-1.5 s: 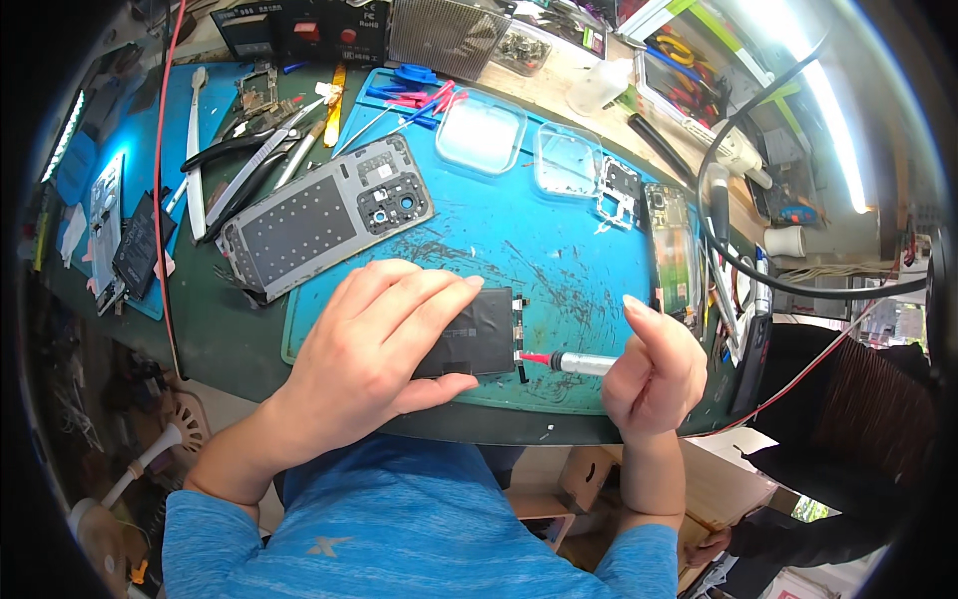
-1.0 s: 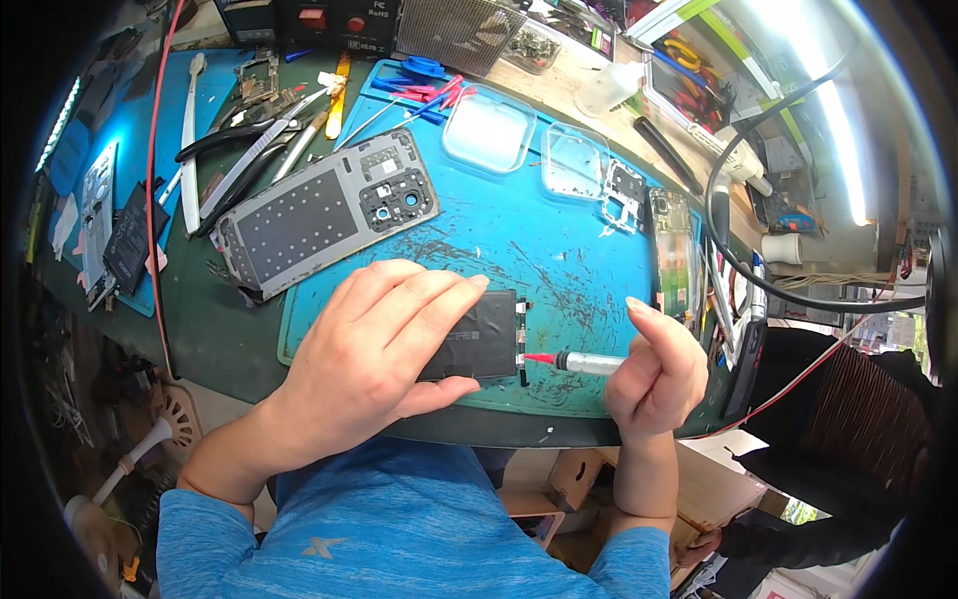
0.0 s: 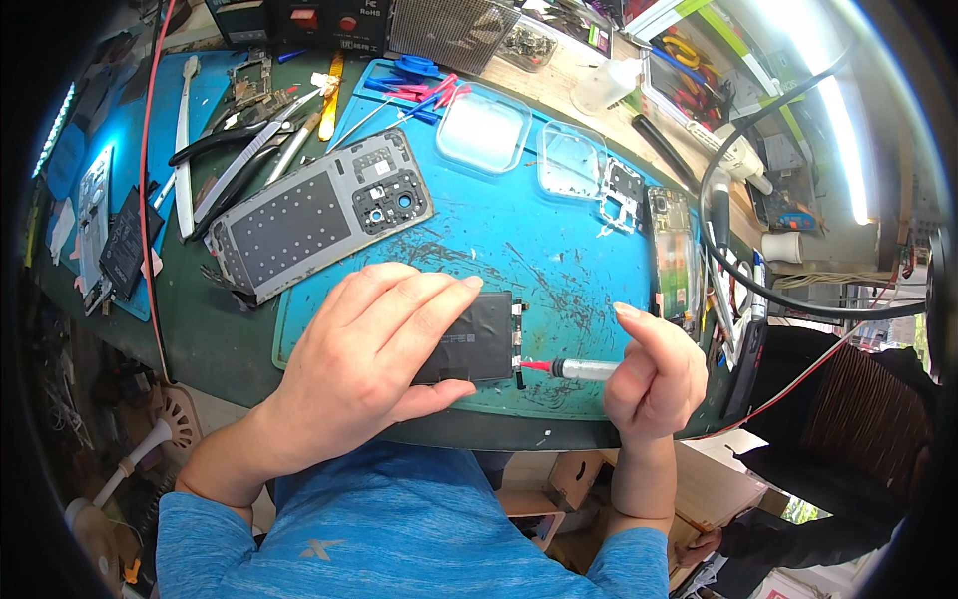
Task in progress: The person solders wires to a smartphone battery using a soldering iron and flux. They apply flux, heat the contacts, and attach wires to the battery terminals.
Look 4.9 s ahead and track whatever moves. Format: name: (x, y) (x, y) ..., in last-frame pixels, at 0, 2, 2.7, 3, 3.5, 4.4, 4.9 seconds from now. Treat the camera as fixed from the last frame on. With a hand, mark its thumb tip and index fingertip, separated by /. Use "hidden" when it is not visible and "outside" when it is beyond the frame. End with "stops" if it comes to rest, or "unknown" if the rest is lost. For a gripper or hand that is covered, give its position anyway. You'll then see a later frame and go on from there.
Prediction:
black smartphone battery: (460, 338) (445, 327) (419, 328) (416, 334) (409, 340) stops
flux syringe with pink tip: (584, 370) (608, 303) stops
yellow and blue soldering iron: hidden hidden (581, 417) (590, 424) (585, 452) (573, 454) (573, 454)
left hand: (446, 391)/(472, 286) (434, 368)/(492, 362) (433, 402)/(468, 389) stops

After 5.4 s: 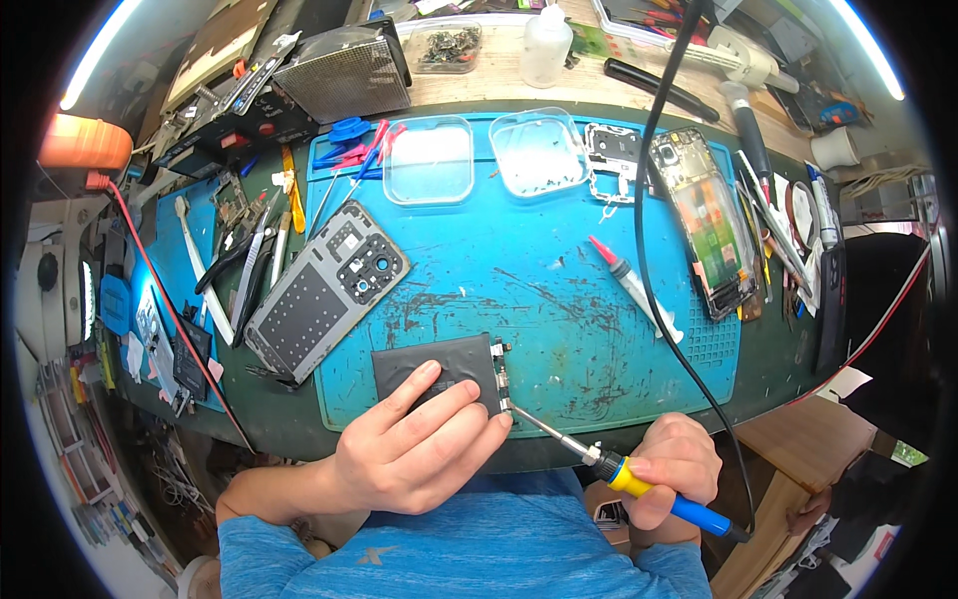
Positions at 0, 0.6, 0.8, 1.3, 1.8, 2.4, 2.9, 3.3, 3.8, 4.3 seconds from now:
right hand: (639, 500)/(635, 462) (633, 499)/(629, 462) (631, 500)/(627, 461) (624, 506)/(625, 465) (619, 510)/(622, 469) (618, 506)/(620, 470) (618, 499)/(620, 470) stops

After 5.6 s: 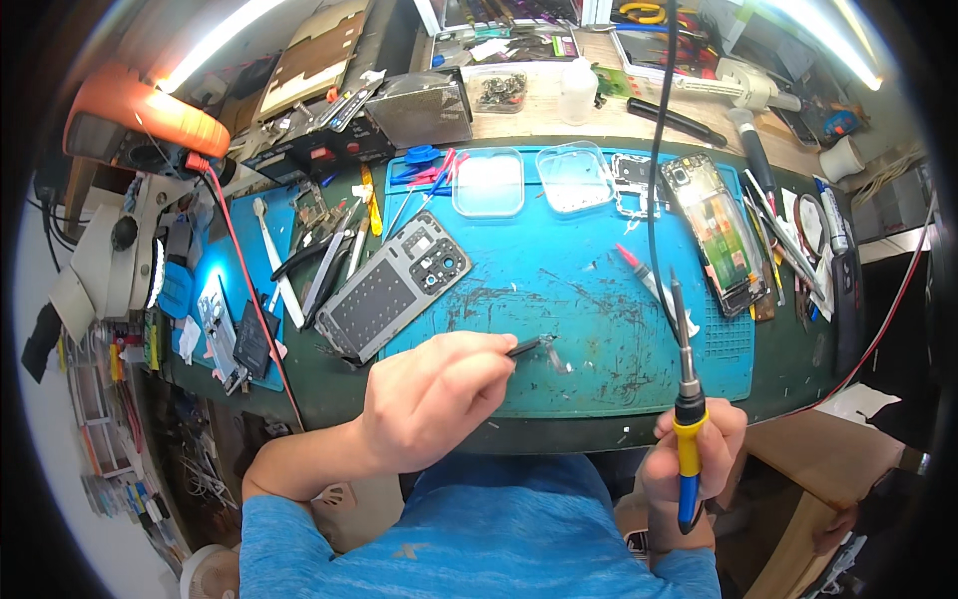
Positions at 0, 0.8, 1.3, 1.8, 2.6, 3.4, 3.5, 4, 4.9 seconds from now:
black smartphone battery: (521, 349) (594, 358) (524, 367) (495, 355) (458, 386) (473, 394) (471, 394) (474, 401) (468, 404)
yellow and blue soldering iron: (690, 404) (681, 321) (645, 389) (617, 416) (628, 399) (647, 414) (634, 432) (619, 475) (583, 518)
left hand: (502, 371)/(501, 357) (542, 383)/(550, 366) (525, 415)/(541, 400) (500, 407)/(517, 399) (439, 429)/(443, 441) (509, 457)/(503, 438) (508, 453)/(504, 441) (513, 453)/(517, 443) (508, 456)/(505, 442)
right hand: (643, 471)/(683, 415) (606, 363)/(636, 341) (579, 422)/(602, 407) (585, 505)/(622, 428) (587, 470)/(619, 415) (656, 487)/(666, 396) (645, 503)/(655, 419) (605, 532)/(627, 477) (575, 533)/(593, 520)

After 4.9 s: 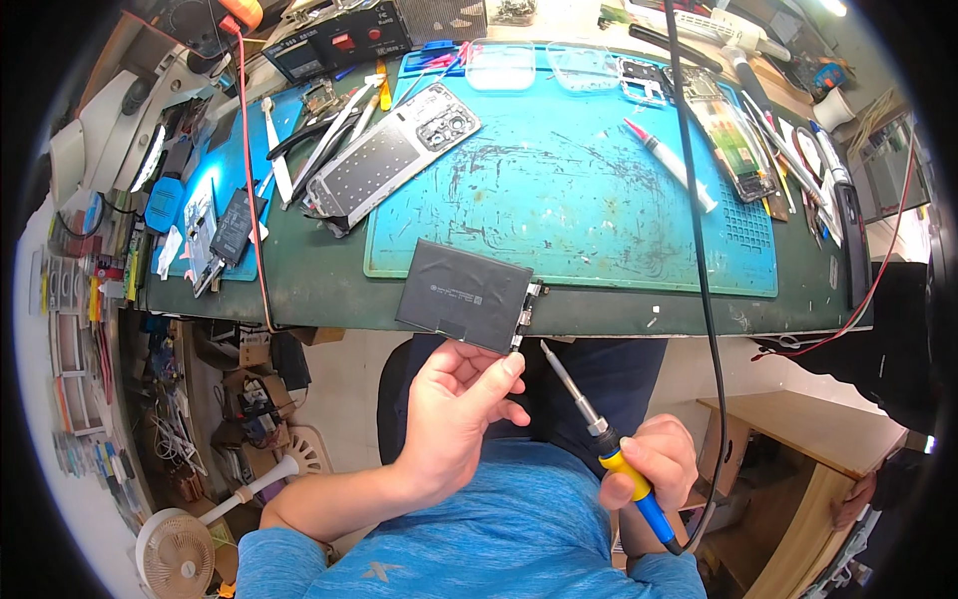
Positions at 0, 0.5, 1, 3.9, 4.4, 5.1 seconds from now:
yellow and blue soldering iron: (606, 445) (596, 435) (587, 437) (579, 433) stops
right hand: (596, 468)/(620, 445) (594, 456)/(615, 435) (587, 456)/(599, 438) (582, 448)/(593, 432) stops

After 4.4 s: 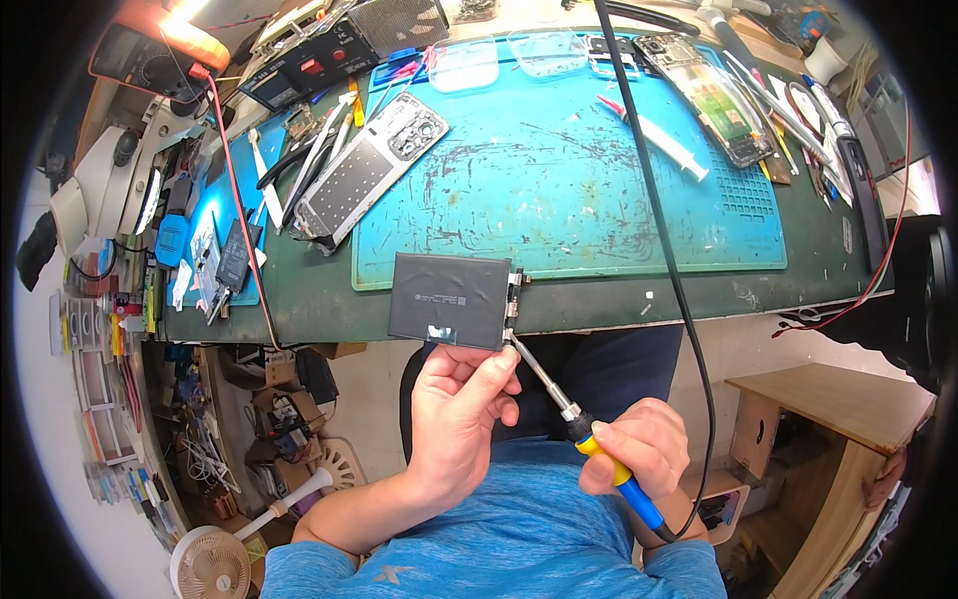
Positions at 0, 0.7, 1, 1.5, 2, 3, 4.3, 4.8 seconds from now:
black smartphone battery: (450, 299) (449, 300) (448, 299) (448, 298) (447, 298) (447, 299) (488, 290) (456, 289)
yellow and blue soldering iron: (581, 430) (579, 427) (581, 427) (579, 426) (581, 425) (583, 426) (727, 425) (723, 425)
right hand: (585, 445)/(593, 428) (583, 443)/(591, 427) (585, 442)/(592, 426) (582, 442)/(592, 423) (582, 440)/(595, 421) (583, 449)/(600, 426) (739, 466)/(742, 419) (737, 463)/(740, 422)

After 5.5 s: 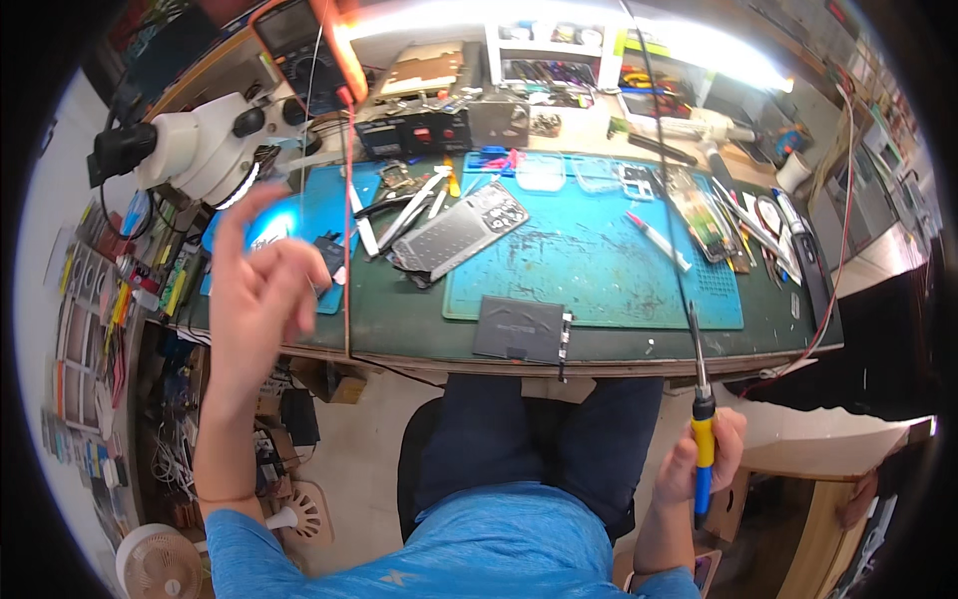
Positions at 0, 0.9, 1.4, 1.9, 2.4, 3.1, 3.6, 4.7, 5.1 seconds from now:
yellow and blue soldering iron: (704, 407) (616, 351) (620, 407) (614, 436) (605, 430) (600, 430) (598, 431) (613, 432) (616, 432)
thin solder wire: (305, 157) (394, 265) (396, 314) (408, 279) (411, 279) (413, 280) (427, 280) (449, 318) (449, 318)
left hand: (296, 246)/(289, 196) (491, 370)/(523, 360) (491, 427)/(519, 407) (509, 349)/(522, 340) (512, 347)/(527, 339) (514, 349)/(526, 341) (523, 359)/(531, 345) (547, 386)/(552, 384) (540, 391)/(539, 385)
right hand: (678, 447)/(710, 418) (580, 390)/(578, 360) (602, 451)/(620, 408) (614, 451)/(626, 430) (607, 444)/(613, 425) (600, 445)/(608, 424) (599, 446)/(607, 425) (614, 448)/(623, 429) (616, 452)/(626, 429)

